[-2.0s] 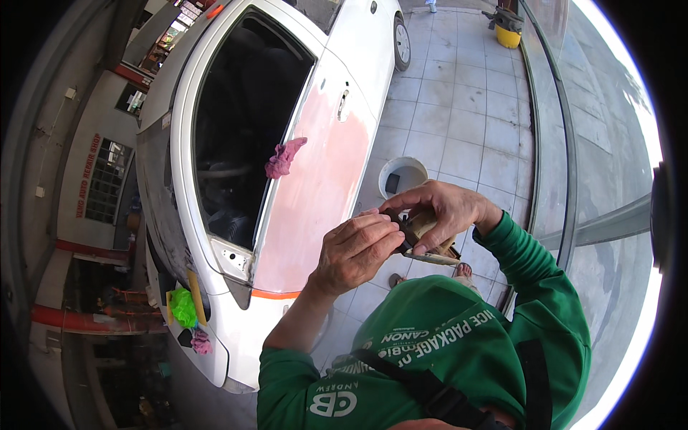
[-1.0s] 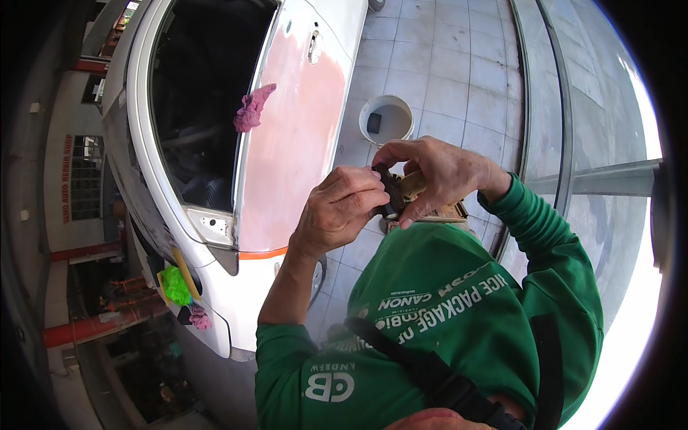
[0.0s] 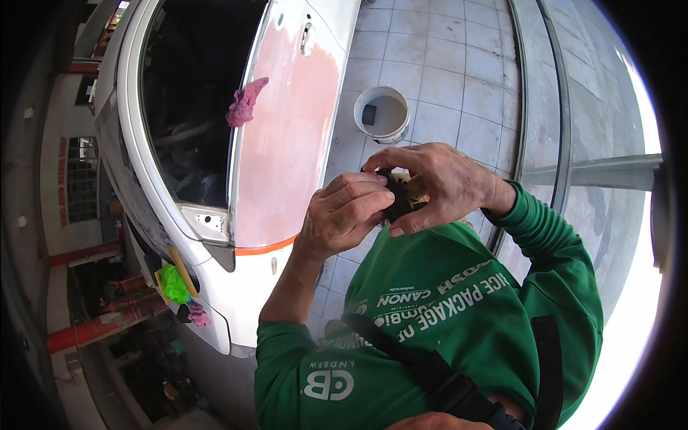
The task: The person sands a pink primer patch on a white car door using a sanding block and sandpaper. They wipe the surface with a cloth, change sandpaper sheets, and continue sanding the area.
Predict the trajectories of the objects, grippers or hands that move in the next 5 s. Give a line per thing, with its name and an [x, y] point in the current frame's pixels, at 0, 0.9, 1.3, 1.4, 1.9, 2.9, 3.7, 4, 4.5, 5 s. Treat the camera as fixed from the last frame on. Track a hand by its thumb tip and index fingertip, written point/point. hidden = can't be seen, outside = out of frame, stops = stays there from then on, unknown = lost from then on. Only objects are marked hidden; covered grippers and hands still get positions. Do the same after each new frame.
hand sanding block with black sandpaper: [406, 193] [397, 201] [398, 198] [397, 195] [390, 191] [393, 200] [385, 209] [385, 193] [399, 202] [411, 215]
left hand: [386, 211]/[390, 197] [396, 203]/[390, 187] [379, 185]/[384, 180] [381, 181]/[383, 171] [362, 172]/[347, 163] [389, 192]/[382, 184] [374, 196]/[387, 192] [367, 193]/[370, 175] [372, 212]/[374, 199] [371, 213]/[371, 200]
right hand: [400, 228]/[375, 167] [396, 228]/[391, 190] [396, 228]/[385, 182] [394, 221]/[381, 177] [389, 219]/[374, 174] [390, 222]/[384, 182] [388, 231]/[381, 189] [390, 222]/[379, 176] [389, 234]/[369, 179] [399, 201]/[389, 185]

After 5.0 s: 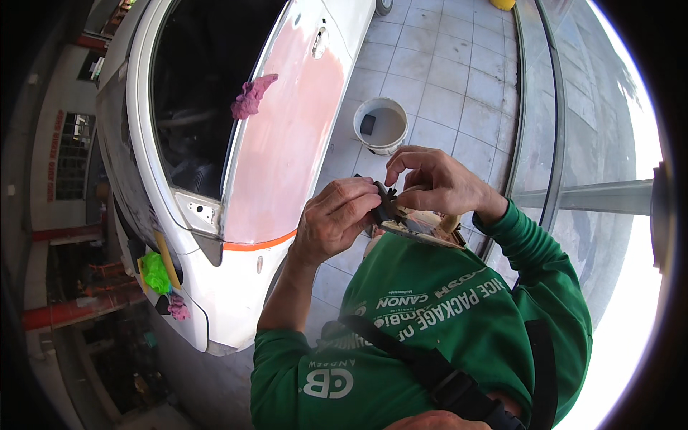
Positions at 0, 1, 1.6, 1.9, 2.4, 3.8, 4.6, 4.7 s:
left hand: [374, 214]/[378, 199] [378, 218]/[384, 202] [378, 221]/[395, 205] [377, 218]/[393, 208] [378, 215]/[395, 204] stops
right hand: [404, 202]/[395, 187] [409, 227]/[391, 185] [408, 235]/[385, 190] [403, 220]/[387, 191] [396, 200]/[396, 191] [392, 191]/[389, 184] stops

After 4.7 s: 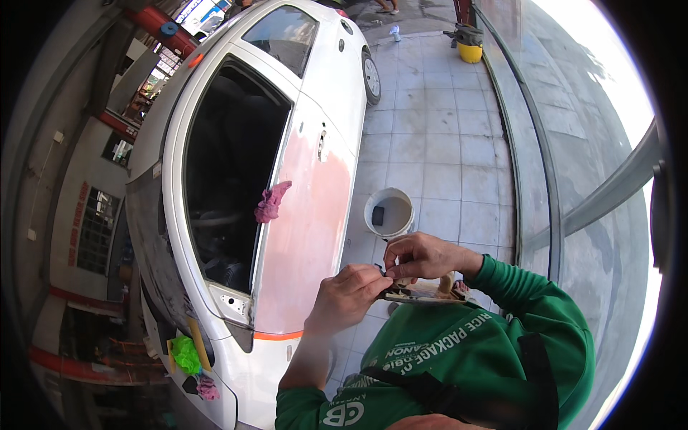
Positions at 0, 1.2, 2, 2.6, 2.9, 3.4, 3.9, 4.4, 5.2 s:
hand sanding block with black sandpaper: [421, 290] [426, 290] [388, 217] [365, 222] [372, 219] [367, 228] [382, 224] [381, 198] [334, 227]
left hand: [378, 291]/[390, 279] [380, 289]/[396, 276] [411, 262]/[367, 206] [383, 227]/[361, 208] [388, 227]/[358, 207] [378, 232]/[351, 218] [382, 220]/[382, 204] [367, 209]/[368, 207] [323, 238]/[323, 227]
right hand: [392, 275]/[390, 272] [394, 275]/[391, 270] [381, 195]/[387, 190] [376, 214]/[378, 205] [378, 209]/[377, 202] [370, 216]/[372, 217] [417, 217]/[406, 204] [404, 220]/[395, 196] [283, 215]/[249, 205]

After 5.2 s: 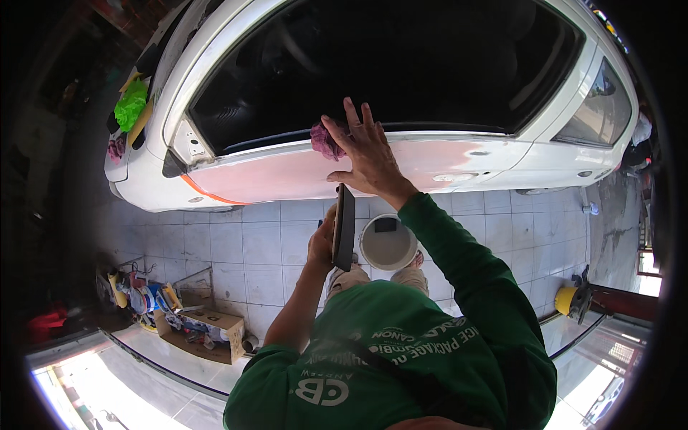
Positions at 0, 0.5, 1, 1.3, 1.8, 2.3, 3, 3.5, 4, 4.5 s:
hand sanding block with black sandpaper: [343, 227] [366, 285] [410, 306] [419, 316] [410, 291] [368, 174] [422, 157] [419, 156] [405, 161] [392, 160]
pink cloth: [327, 140] [368, 184] [396, 248] [401, 252] [410, 260] [358, 153] [348, 126] [356, 138] [366, 115] [360, 120]
left hand: [325, 217]/[341, 208] [353, 296]/[359, 279] [400, 311]/[403, 309] [413, 323]/[418, 322] [401, 293]/[402, 294] [355, 189]/[342, 187] [402, 166]/[377, 172] [406, 161]/[380, 166] [392, 167]/[369, 173] [382, 164]/[359, 171]
right hand: [333, 173]/[326, 120] [367, 196]/[350, 181] [403, 254]/[391, 248] [397, 254]/[397, 248] [411, 264]/[406, 264] [356, 171]/[341, 162] [338, 129]/[331, 127] [343, 149]/[329, 142] [362, 127]/[345, 106] [360, 128]/[343, 114]

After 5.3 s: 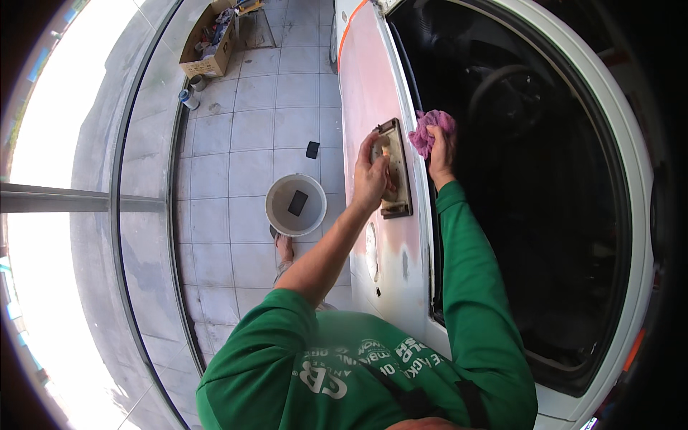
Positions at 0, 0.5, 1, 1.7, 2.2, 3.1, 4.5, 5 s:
hand sanding block with black sandpaper: [391, 170] [398, 180] [401, 198] [402, 189] [402, 224] [388, 151] [389, 139] [397, 203]
left hand: [381, 150]/[372, 129] [387, 160]/[378, 135] [393, 180]/[383, 153] [394, 171]/[389, 144] [395, 198]/[392, 177] [381, 135]/[377, 117] [379, 123]/[375, 108] [389, 178]/[386, 160]

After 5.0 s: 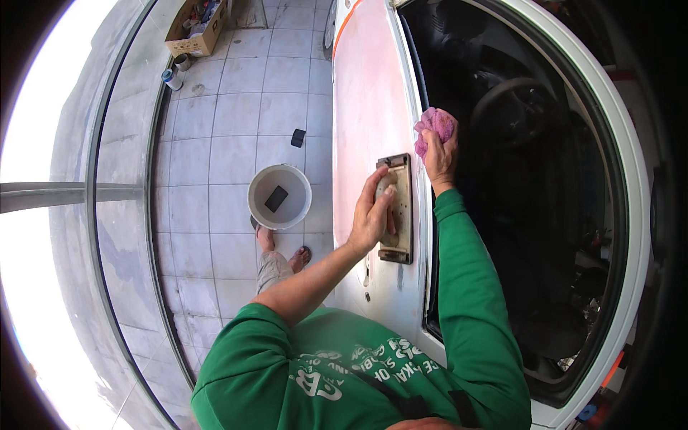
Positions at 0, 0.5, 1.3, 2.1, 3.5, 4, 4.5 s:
hand sanding block with black sandpaper: [394, 209] [393, 204] [383, 105] [134, 117] outside outside outside
pink cloth: [433, 129] [434, 127] [430, 122] [415, 277] outside outside outside
left hand: [388, 182]/[385, 162] [388, 180]/[387, 157] [369, 79]/[361, 70] [137, 114]/[136, 110] outside/[338, 11] outside outside
right hand: [428, 129]/[434, 113] [425, 126]/[434, 111] [424, 123]/[432, 106] [429, 260]/[419, 283] [299, 3]/[304, 13] outside outside

